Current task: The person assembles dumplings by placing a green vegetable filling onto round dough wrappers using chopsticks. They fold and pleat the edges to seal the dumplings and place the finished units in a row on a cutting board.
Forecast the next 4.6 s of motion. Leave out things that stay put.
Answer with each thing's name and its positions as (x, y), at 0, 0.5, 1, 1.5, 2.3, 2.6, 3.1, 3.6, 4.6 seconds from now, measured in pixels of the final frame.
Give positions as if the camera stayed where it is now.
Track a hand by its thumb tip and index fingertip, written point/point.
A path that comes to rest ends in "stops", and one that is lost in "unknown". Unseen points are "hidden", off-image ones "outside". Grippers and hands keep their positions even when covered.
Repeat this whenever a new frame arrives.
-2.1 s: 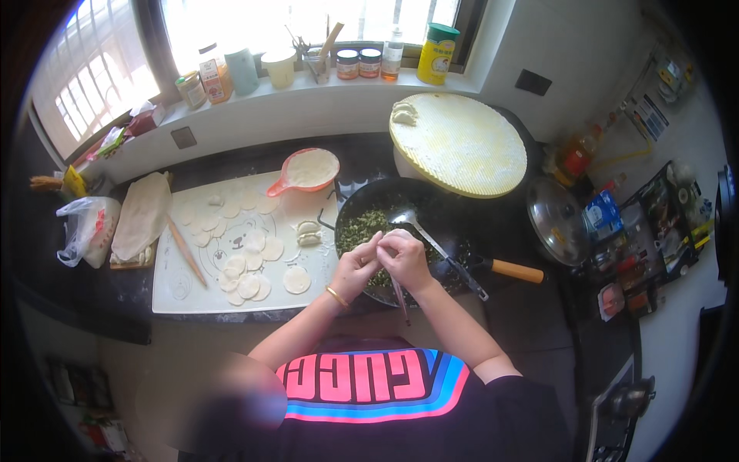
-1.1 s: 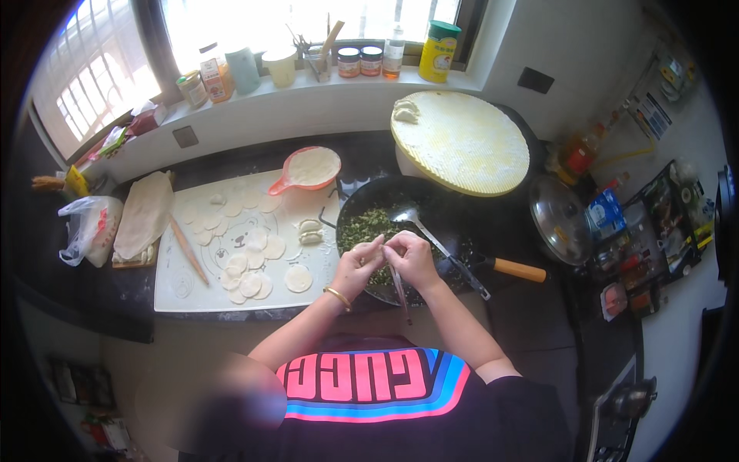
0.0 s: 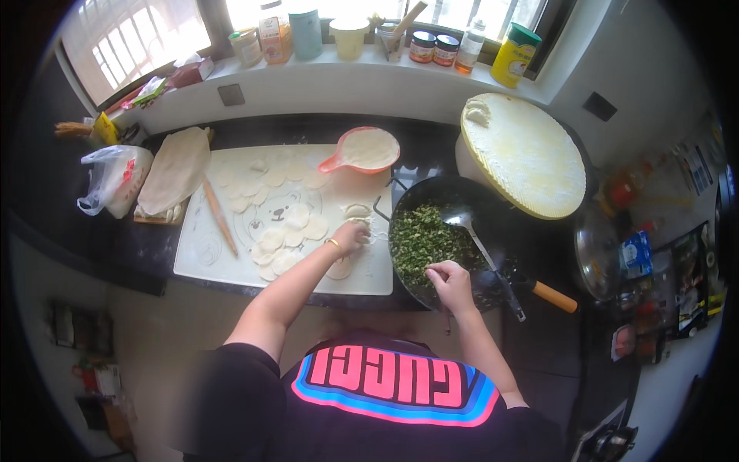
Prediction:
pleated dumpling: (381, 249) (354, 241) stops
round dough wrapper / dumpling: (339, 268) (339, 268) (339, 268) (334, 261) (380, 236) (399, 241) (403, 258) (389, 258) (419, 242)
pair of brown chopsticks: (446, 312) (446, 312) (446, 312) (446, 312) (446, 305) (446, 302) (505, 272) (482, 266) (497, 261)
left hand: (360, 245)/(365, 236) (357, 242)/(359, 232) (341, 243)/(341, 231) (328, 265)/(329, 247) (381, 233)/(387, 231) (383, 225)/(400, 224) (372, 230)/(402, 234) (358, 230)/(390, 240) (393, 210)/(425, 218)
right hand: (431, 271)/(432, 268) (394, 270)/(394, 260) (357, 280)/(365, 258) (344, 274)/(355, 252) (407, 232)/(403, 222) (443, 298)/(446, 298) (502, 265)/(499, 264) (481, 256)/(478, 255) (511, 253)/(505, 254)

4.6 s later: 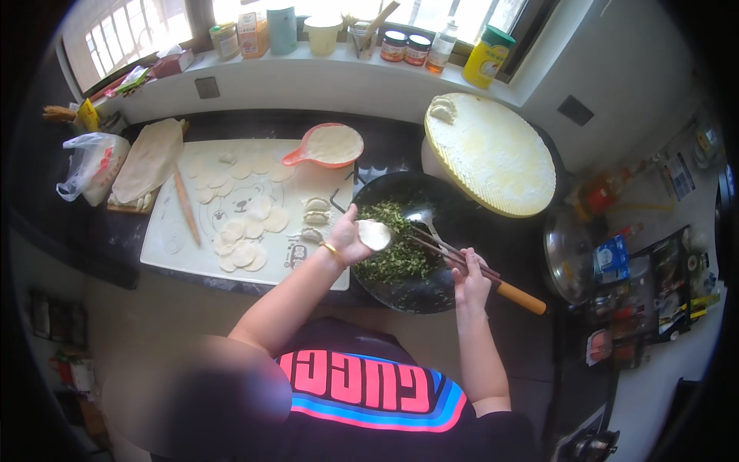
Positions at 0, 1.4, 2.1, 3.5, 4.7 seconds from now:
round dough wrapper / dumpling: (373, 234) (382, 240) (389, 244) (388, 248) (390, 250)
left hand: (351, 203)/(383, 212) (359, 211)/(392, 223) (367, 213)/(399, 226) (368, 221)/(397, 232) (370, 220)/(400, 232)
right hand: (473, 250)/(466, 251) (485, 254)/(477, 253) (482, 248)/(474, 248) (489, 256)/(476, 261) (493, 252)/(481, 257)

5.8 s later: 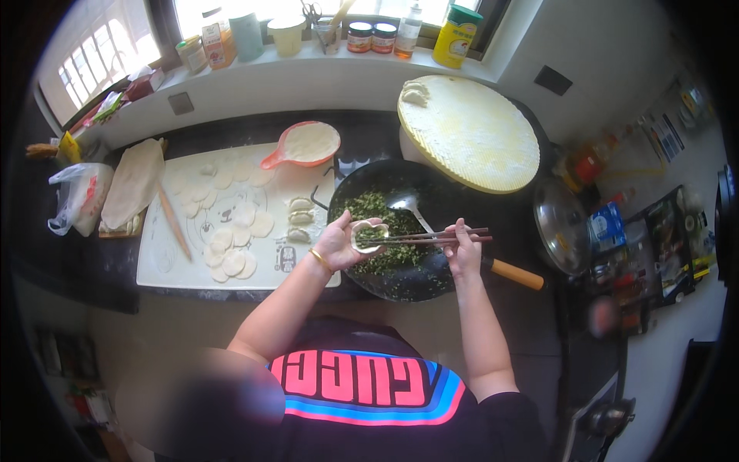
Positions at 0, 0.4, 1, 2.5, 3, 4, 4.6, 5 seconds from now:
round dough wrapper / dumpling: (367, 237) (365, 236) (358, 231) (372, 228) (377, 228) (381, 230) stops
pair of brown chopsticks: (427, 238) (427, 236) (392, 289) stops
left hand: (346, 211)/(380, 219) (343, 211)/(375, 220) (335, 206)/(368, 212) (374, 240)/(377, 216) (377, 239)/(380, 215) (381, 241)/(386, 218) stops
right hand: (464, 220)/(452, 229) (460, 215)/(450, 225) (384, 265)/(380, 257) (401, 220)/(397, 216) (410, 231)/(408, 212) (399, 232)/(401, 228) (387, 250)/(397, 229) (397, 240)/(402, 227)

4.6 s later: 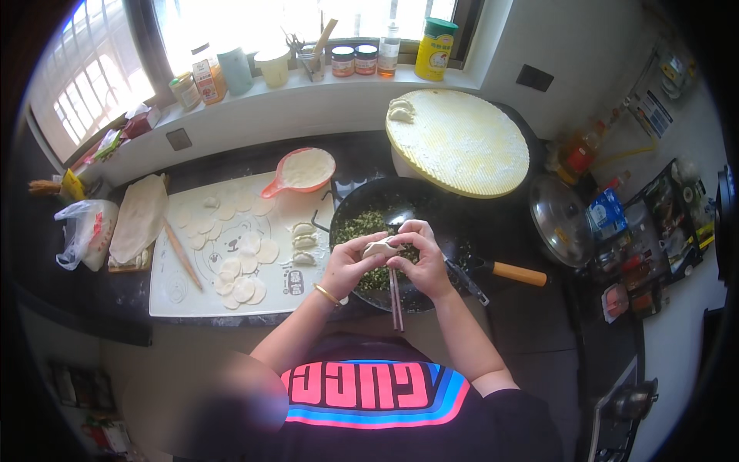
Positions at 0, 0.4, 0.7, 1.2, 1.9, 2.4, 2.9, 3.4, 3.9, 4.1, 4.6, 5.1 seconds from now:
left hand: (383, 257)/(384, 234) (382, 257)/(385, 234) (384, 259)/(387, 235) (385, 260)/(388, 235) (389, 260)/(382, 223) (387, 255)/(384, 228) (388, 252)/(384, 224) (387, 254)/(389, 241) (387, 255)/(390, 237) (389, 256)/(384, 222) (391, 254)/(380, 214) (382, 255)/(369, 216)
right hand: (387, 264)/(394, 244) (395, 254)/(399, 242) (399, 246)/(401, 241) (395, 248)/(397, 241) (397, 240)/(396, 236) (391, 239)/(392, 236) (394, 237)/(393, 233) (390, 234)/(391, 231) (388, 234)/(388, 232) stops

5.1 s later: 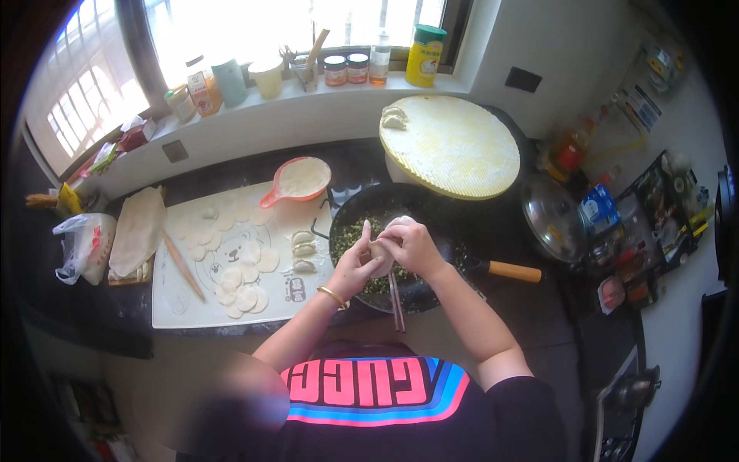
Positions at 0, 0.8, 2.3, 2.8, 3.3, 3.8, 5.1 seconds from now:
round dough wrapper / dumpling: (380, 252) (371, 258) hidden (372, 260) (376, 261) (375, 265) (380, 267)
left hand: (382, 259)/(367, 222) (378, 265)/(368, 228) (381, 266)/(375, 235) (381, 265)/(377, 239) (381, 266)/(379, 242) (383, 268)/(382, 245) (387, 269)/(386, 245)

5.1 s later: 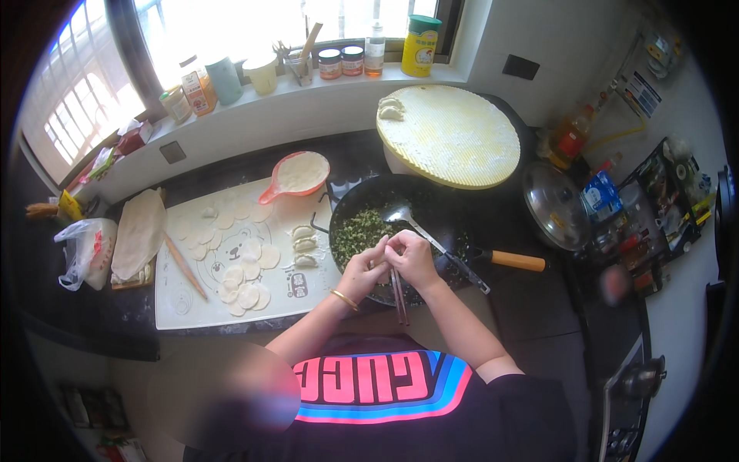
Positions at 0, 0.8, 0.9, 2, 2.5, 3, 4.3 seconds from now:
round dough wrapper / dumpling: (380, 260) (302, 279) (303, 280) (298, 275) stops
round dough wrapper: (248, 297) (248, 297) (248, 297) (248, 297) (248, 297) (250, 294) (339, 241)
left hand: (388, 262)/(386, 237) (313, 292)/(314, 273) (313, 292)/(314, 273) (308, 287)/(303, 272) (254, 300)/(258, 286) (257, 300)/(260, 284) (328, 228)/(348, 226)
right hand: (388, 247)/(389, 246) (316, 289)/(318, 283) (316, 289)/(318, 281) (320, 285)/(323, 272) (284, 293)/(284, 283) (267, 300)/(267, 287) (391, 250)/(381, 241)

